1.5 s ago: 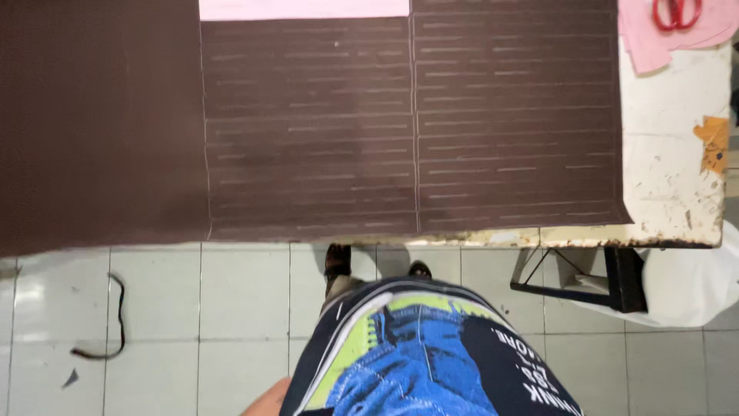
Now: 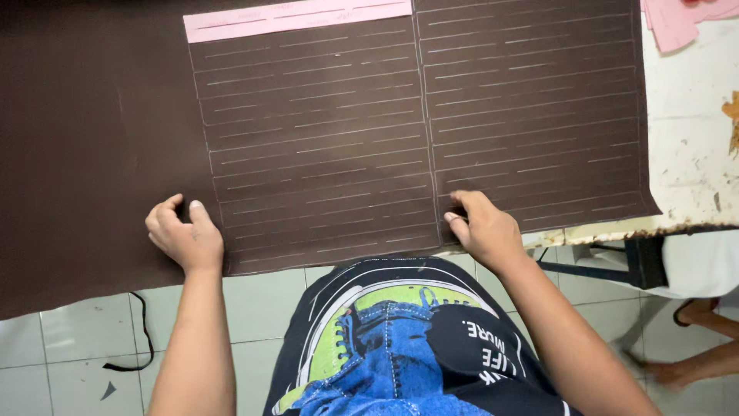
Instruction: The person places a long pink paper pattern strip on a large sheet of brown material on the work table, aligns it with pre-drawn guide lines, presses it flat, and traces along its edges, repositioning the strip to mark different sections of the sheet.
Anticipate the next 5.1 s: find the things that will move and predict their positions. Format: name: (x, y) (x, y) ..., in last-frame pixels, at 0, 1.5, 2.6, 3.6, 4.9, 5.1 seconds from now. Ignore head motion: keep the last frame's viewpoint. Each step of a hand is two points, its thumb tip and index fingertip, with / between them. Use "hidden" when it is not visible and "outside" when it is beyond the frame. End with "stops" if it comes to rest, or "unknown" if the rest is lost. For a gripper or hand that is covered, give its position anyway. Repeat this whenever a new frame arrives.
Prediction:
large brown sheet of material: (323, 127) (323, 127) (323, 127) (323, 127) (288, 97) (290, 104)
thin gold marking pen: hidden (458, 123) (463, 79) (474, 40) (545, 129) (546, 133)
left hand: (195, 196)/(175, 186) (206, 200)/(185, 194) (210, 205)/(187, 197) (210, 205)/(188, 196) (217, 178)/(174, 161) (222, 177)/(173, 160)
right hand: (448, 217)/(454, 198) (449, 131)/(459, 128) (451, 89)/(460, 82) (459, 45)/(467, 20) (530, 128)/(555, 100) (533, 134)/(556, 105)

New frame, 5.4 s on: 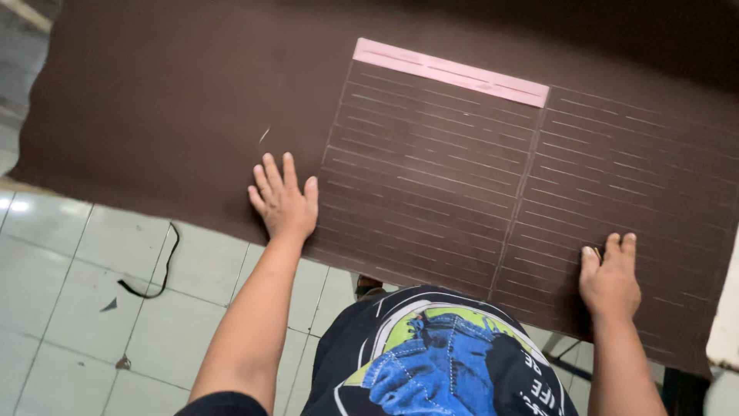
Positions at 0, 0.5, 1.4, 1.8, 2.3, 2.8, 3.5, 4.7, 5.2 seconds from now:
long pink paper pattern strip: (450, 73) (450, 73) (450, 73) (461, 134) (434, 177) (431, 192) (425, 209) (673, 205) (655, 209)
large brown sheet of material: (381, 139) (408, 148) (468, 154) (568, 138) (549, 124) (585, 140) (705, 177) stops
thin gold marking pen: (598, 252) (634, 301) (660, 318) (709, 329) (689, 318) (730, 315) hidden outside outside
left hand: (316, 175)/(285, 147) (349, 203)/(333, 164) (438, 221)/(426, 183) (529, 187)/(521, 146) (487, 218)/(480, 184) (496, 232)/(483, 191) (506, 224)/(491, 200) (601, 199)/(601, 168) (596, 205)/(594, 184)
right hand: (589, 249)/(618, 234) (616, 295)/(644, 280) (640, 317)/(666, 295) (691, 331)/(707, 309) (671, 320)/(693, 302) (709, 316)/(732, 294) (734, 334)/outside outside outside

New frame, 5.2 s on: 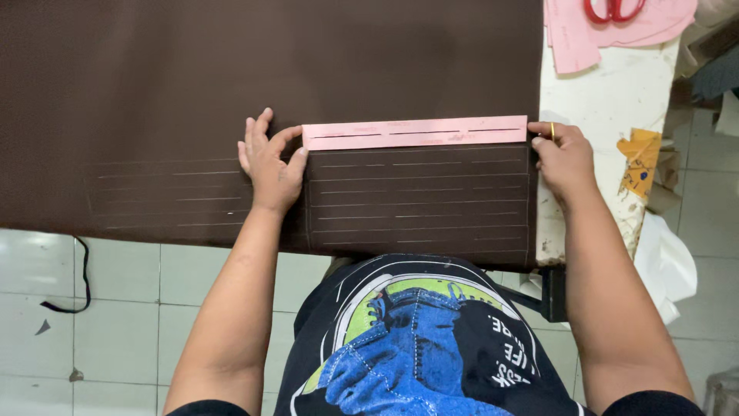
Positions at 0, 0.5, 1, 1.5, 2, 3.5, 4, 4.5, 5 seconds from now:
long pink paper pattern strip: (416, 133) (412, 130) (410, 126) (411, 127) (412, 127) (409, 126) (397, 110) stops
thin gold marking pen: (552, 132) (549, 136) (550, 134) (550, 135) (550, 137) (546, 141) (508, 114) (273, 118) (265, 91)
left hand: (310, 148)/(306, 125) (298, 146)/(303, 123) (295, 141)/(301, 117) (297, 140)/(302, 118) (304, 143)/(302, 122) (315, 149)/(329, 130) (403, 183)/(403, 141) (396, 180)/(389, 139) (400, 177)/(395, 131)
right hand: (536, 142)/(531, 129) (530, 143)/(521, 136) (528, 142)/(522, 133) (528, 143)/(523, 132) (529, 145)/(524, 132) (524, 149)/(525, 136) (502, 115)/(503, 119) (268, 110)/(276, 109) (259, 90)/(269, 91)

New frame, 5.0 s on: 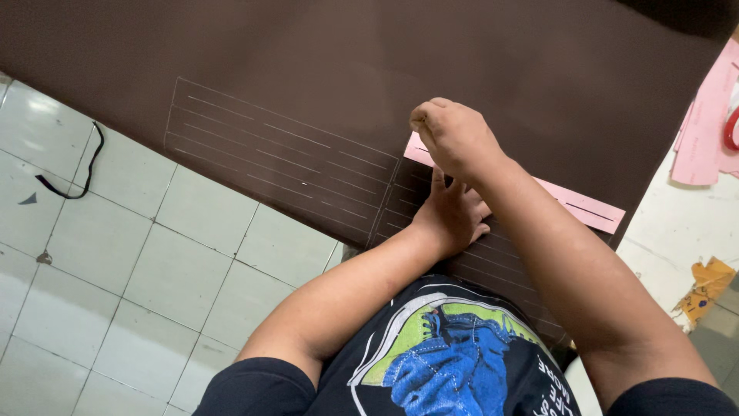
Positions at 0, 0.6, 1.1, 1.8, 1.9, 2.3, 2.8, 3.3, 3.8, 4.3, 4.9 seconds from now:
thin gold marking pen: (416, 124) (568, 189) (630, 213) (627, 228) (629, 228) (576, 204) (557, 192) (480, 157) (512, 166) (568, 187) (626, 208)
left hand: (488, 232)/(498, 192) (486, 234)/(504, 193) (481, 228)/(497, 189) (481, 226)/(496, 189) (481, 226)/(496, 189) (483, 227)/(499, 189) (487, 236)/(501, 190) (494, 241)/(501, 194) (499, 240)/(510, 191) (426, 169)/(432, 129) (424, 155)/(424, 135)
right hand: (413, 122)/(416, 123) (568, 187)/(567, 183) (630, 211)/(630, 209) (633, 226)/(626, 224) (631, 224)/(625, 222) (581, 204)/(580, 202) (552, 192)/(554, 190) (470, 155)/(466, 147) (505, 168)/(505, 164) (594, 228)/(627, 205) (596, 228)/(623, 215)

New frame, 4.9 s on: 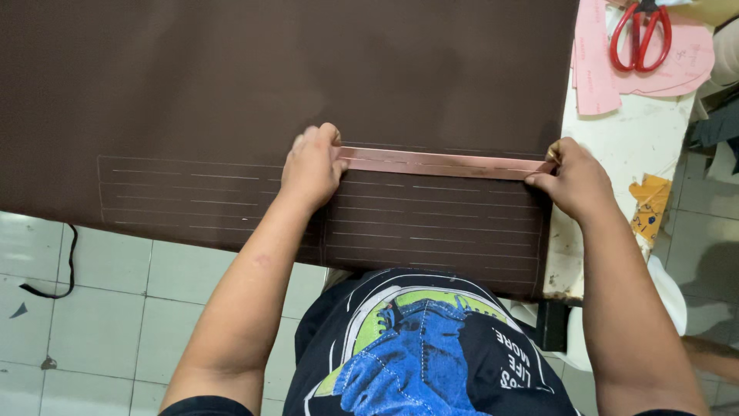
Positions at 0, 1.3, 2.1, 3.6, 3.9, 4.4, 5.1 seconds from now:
long pink paper pattern strip: (441, 165) (440, 138) (443, 139) (448, 125) stops
thin gold marking pen: (552, 155) hidden hidden (354, 126) (330, 124) (331, 96) (579, 121)
left hand: (343, 161)/(336, 142) (335, 122)/(330, 113) (336, 123)/(332, 116) (443, 188)/(433, 146) (447, 181)/(437, 147) (447, 180)/(438, 143) (439, 183)/(440, 137)
right hand: (532, 181)/(552, 161) (545, 141)/(553, 137) (547, 141)/(557, 137) (350, 117)/(353, 115) (320, 114)/(328, 114) (322, 92)/(327, 92) (579, 116)/(581, 117)

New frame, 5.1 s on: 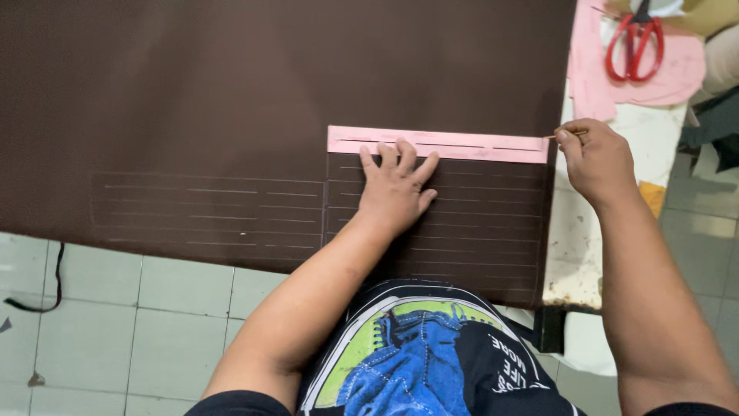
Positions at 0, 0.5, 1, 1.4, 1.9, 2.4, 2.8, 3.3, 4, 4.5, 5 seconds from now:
long pink paper pattern strip: (438, 144) (438, 144) (438, 144) (438, 144) (438, 144) (438, 144) (438, 144) (438, 144) (442, 142) (451, 115) (450, 115)
thin gold marking pen: (562, 135) (562, 144) (569, 155) (502, 147) (497, 143) (393, 133) (361, 130) (478, 127) hidden hidden hidden
left hand: (433, 194)/(433, 151) (431, 193)/(430, 150) (433, 195)/(432, 153) (434, 197)/(433, 154) (441, 207)/(434, 156) (443, 207)/(433, 157) (442, 197)/(432, 149) (439, 201)/(434, 149) (340, 142)/(332, 117) (336, 107)/(331, 99) (336, 106)/(331, 96)
right hand: (562, 130)/(564, 131) (568, 141)/(567, 143) (570, 151)/(563, 152) (502, 149)/(503, 147) (494, 141)/(497, 142) (385, 131)/(382, 127) (359, 133)/(357, 131) (488, 121)/(476, 124) (542, 154)/(556, 138) (554, 118)/(563, 110) (552, 120)/(563, 113)

